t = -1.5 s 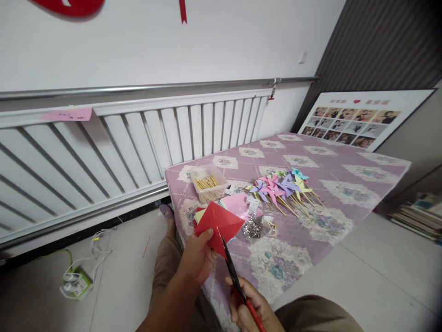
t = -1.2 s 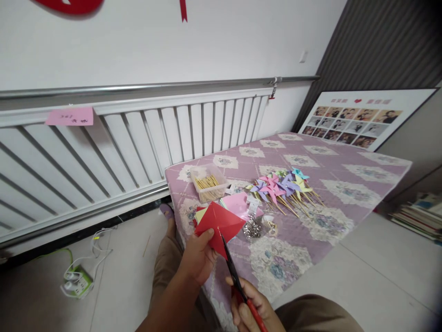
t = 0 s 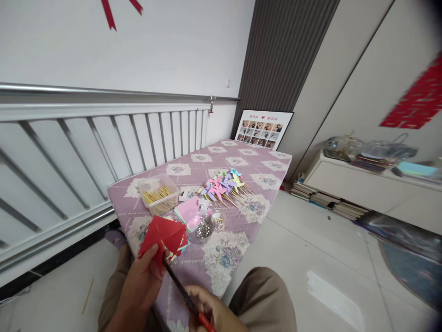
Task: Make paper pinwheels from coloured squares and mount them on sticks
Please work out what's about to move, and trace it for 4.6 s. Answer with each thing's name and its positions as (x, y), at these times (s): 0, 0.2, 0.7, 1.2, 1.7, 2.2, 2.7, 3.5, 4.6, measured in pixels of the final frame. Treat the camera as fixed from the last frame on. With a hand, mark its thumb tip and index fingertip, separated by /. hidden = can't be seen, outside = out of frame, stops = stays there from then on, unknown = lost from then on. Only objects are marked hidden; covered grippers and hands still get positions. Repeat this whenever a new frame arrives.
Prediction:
red paper square (pinwheel): (162, 237) (153, 239) (168, 250) (171, 249) (173, 246) (173, 249) (172, 249) (171, 250) (176, 252)
red-handled scissors: (190, 303) (210, 299) (243, 234) (232, 229) (229, 235) stops
left hand: (161, 246)/(160, 240) (152, 244)/(148, 236) (166, 253)/(162, 241) (166, 250)/(165, 241) (166, 247)/(166, 238) (169, 249)/(170, 243) (164, 249)/(168, 241) (170, 250)/(170, 245) (175, 253)/(175, 248)
right hand: outside/(179, 302) (209, 325)/(202, 298) (242, 238)/(244, 234) (233, 235)/(236, 233) (207, 252)/(208, 248) (184, 255)/(192, 252) (185, 253)/(193, 251) (191, 272)/(184, 263) (186, 273)/(182, 272)

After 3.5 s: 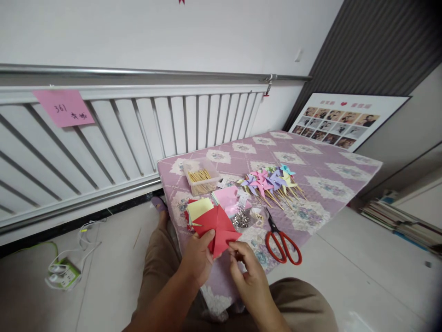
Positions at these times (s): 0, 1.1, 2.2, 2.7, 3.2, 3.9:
red paper square (pinwheel): (217, 230) (222, 234) (223, 235) (223, 236) (231, 242) (233, 242)
left hand: (218, 229)/(216, 225) (222, 234)/(220, 230) (228, 241)/(225, 240) (224, 237)/(221, 238) (224, 245)/(226, 246) (227, 246)/(230, 249)
right hand: (233, 256)/(228, 245) (230, 255)/(226, 253) (230, 248)/(231, 258) (234, 251)/(235, 259) (233, 244)/(235, 233) (232, 243)/(239, 227)

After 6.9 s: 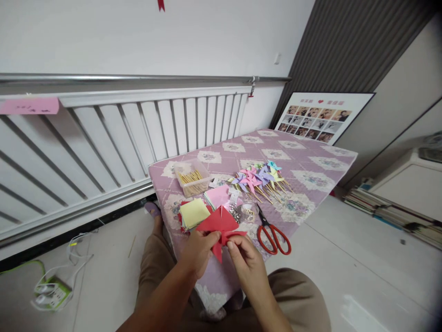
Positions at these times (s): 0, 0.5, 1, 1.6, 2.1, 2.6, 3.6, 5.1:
red paper square (pinwheel): (220, 230) (221, 231) (221, 231) (219, 236) (219, 244) (220, 243) (222, 241) (229, 234)
left hand: (223, 232)/(222, 232) (225, 233)/(224, 232) (223, 233)/(223, 236) (217, 238)/(218, 241) (215, 244)/(216, 245) (215, 246)/(208, 253) (215, 246)/(208, 251) (214, 240)/(218, 232)
right hand: (229, 242)/(226, 247) (229, 238)/(229, 248) (228, 239)/(228, 249) (245, 238)/(243, 237) (237, 256)/(226, 258) (229, 251)/(231, 261) (228, 243)/(231, 251) (231, 230)/(246, 212)

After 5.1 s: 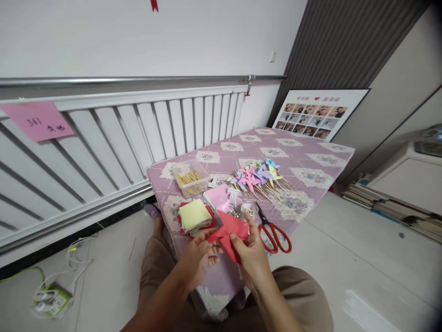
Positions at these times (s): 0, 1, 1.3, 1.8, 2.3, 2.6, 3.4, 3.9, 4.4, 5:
red paper square (pinwheel): (229, 234) (233, 233) (233, 233) (223, 232) (222, 242) (223, 242) (224, 241) (226, 241) (225, 239) (223, 237)
left hand: (213, 241)/(218, 233) (235, 236)/(231, 237) (233, 235)/(230, 239) (221, 231)/(219, 229) (220, 239)/(217, 238) (219, 240)/(217, 239) (220, 241)/(219, 243) stops
right hand: (231, 230)/(245, 212) (235, 232)/(254, 220) (235, 233)/(251, 221) (251, 237)/(251, 234) (240, 252)/(230, 247) (242, 252)/(230, 249) (231, 241)/(233, 252) (230, 241)/(235, 250) (228, 239)/(233, 248) (226, 238)/(235, 210)

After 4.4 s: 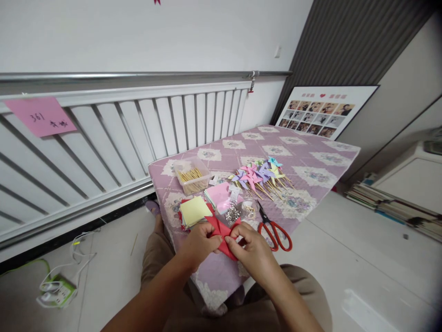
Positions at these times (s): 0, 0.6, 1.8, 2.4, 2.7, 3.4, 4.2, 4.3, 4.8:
red paper square (pinwheel): (225, 236) (223, 233) (218, 242) (214, 240) (219, 237) stops
small metal pin: hidden hidden hidden hidden hidden hidden (234, 227) (235, 231) (232, 240)
right hand: (229, 236)/(233, 244) (226, 235)/(236, 207) (229, 234)/(232, 217) (239, 233)/(238, 237) (236, 210)/(234, 213) (220, 205)/(222, 201) (234, 224)/(239, 232) (236, 227)/(239, 236) (234, 239)/(234, 241)

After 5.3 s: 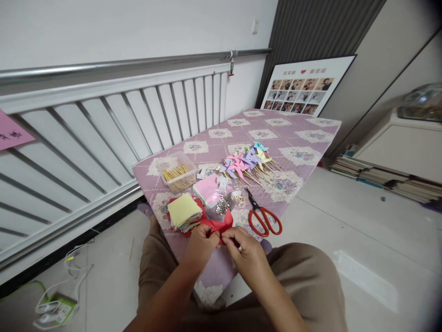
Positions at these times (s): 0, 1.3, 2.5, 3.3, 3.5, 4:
red paper square (pinwheel): (218, 229) (217, 230) (222, 231) (221, 237) stops
left hand: (217, 233)/(218, 238) (217, 235)/(216, 243) (217, 237)/(226, 234) (214, 240)/(220, 236) stops
right hand: (225, 237)/(222, 243) (226, 237)/(223, 244) (223, 236)/(231, 227) (220, 240)/(218, 236) stops

